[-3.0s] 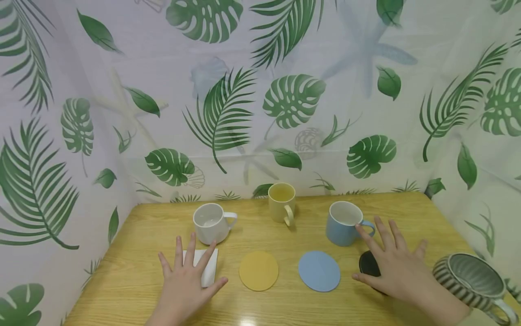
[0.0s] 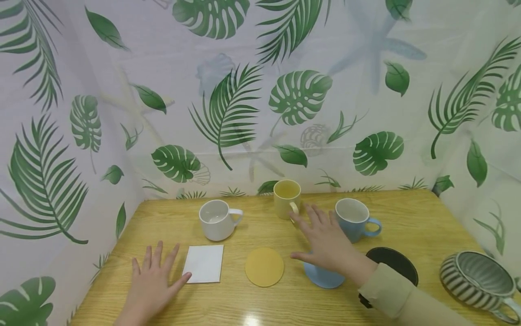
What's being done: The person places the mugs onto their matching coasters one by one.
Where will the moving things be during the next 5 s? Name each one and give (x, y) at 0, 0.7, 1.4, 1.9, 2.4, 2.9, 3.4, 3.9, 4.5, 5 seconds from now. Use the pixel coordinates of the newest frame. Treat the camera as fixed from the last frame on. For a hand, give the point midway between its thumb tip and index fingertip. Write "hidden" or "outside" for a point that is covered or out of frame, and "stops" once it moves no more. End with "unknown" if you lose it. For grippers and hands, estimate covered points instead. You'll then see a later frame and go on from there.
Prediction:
right hand: (297, 227) (283, 227) (275, 226) (268, 224) (264, 221) (259, 217) (254, 214) (250, 212) stops

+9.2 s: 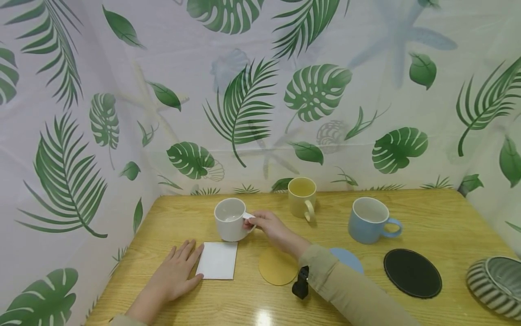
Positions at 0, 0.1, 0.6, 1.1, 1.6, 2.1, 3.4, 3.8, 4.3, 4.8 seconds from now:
white mug: (232, 220) (231, 220) (225, 222) (221, 224) (217, 229) (216, 235) (216, 247) stops
right hand: (255, 218) (254, 218) (248, 222) (242, 227) (236, 236) (232, 244) (224, 260) (220, 259) (218, 261) (217, 263)

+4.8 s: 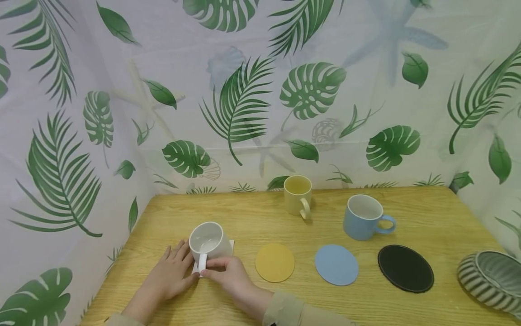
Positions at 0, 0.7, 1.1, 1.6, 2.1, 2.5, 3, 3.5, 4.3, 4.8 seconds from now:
left hand: (212, 252) (212, 252) (212, 252) (212, 252) (210, 249) (208, 247) (207, 242) (208, 235) (218, 228) (227, 231)
right hand: (214, 261) (215, 260) (215, 261) (219, 259) (224, 254) (228, 249) (238, 240) (250, 230) (266, 217) (274, 213)

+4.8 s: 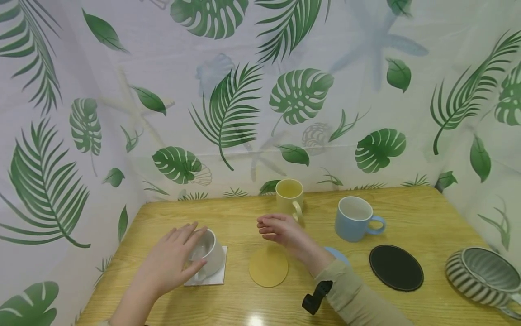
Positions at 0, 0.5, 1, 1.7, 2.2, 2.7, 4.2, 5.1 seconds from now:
left hand: (220, 237) (232, 240) (241, 242) (250, 248) (256, 251) (262, 255) stops
right hand: (266, 217) (276, 212) (286, 210) (300, 206) (306, 204) (310, 204) (306, 203) (299, 204)

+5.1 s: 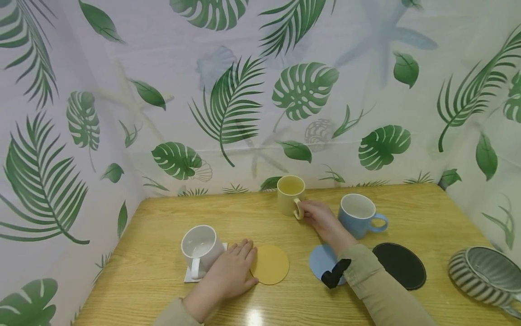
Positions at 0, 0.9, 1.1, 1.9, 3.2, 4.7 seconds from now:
yellow mug: (291, 196) (291, 196) (291, 196) (291, 195) (294, 199) (288, 212)
right hand: (301, 201) (298, 201) (299, 201) (298, 201) (298, 202) (292, 218)

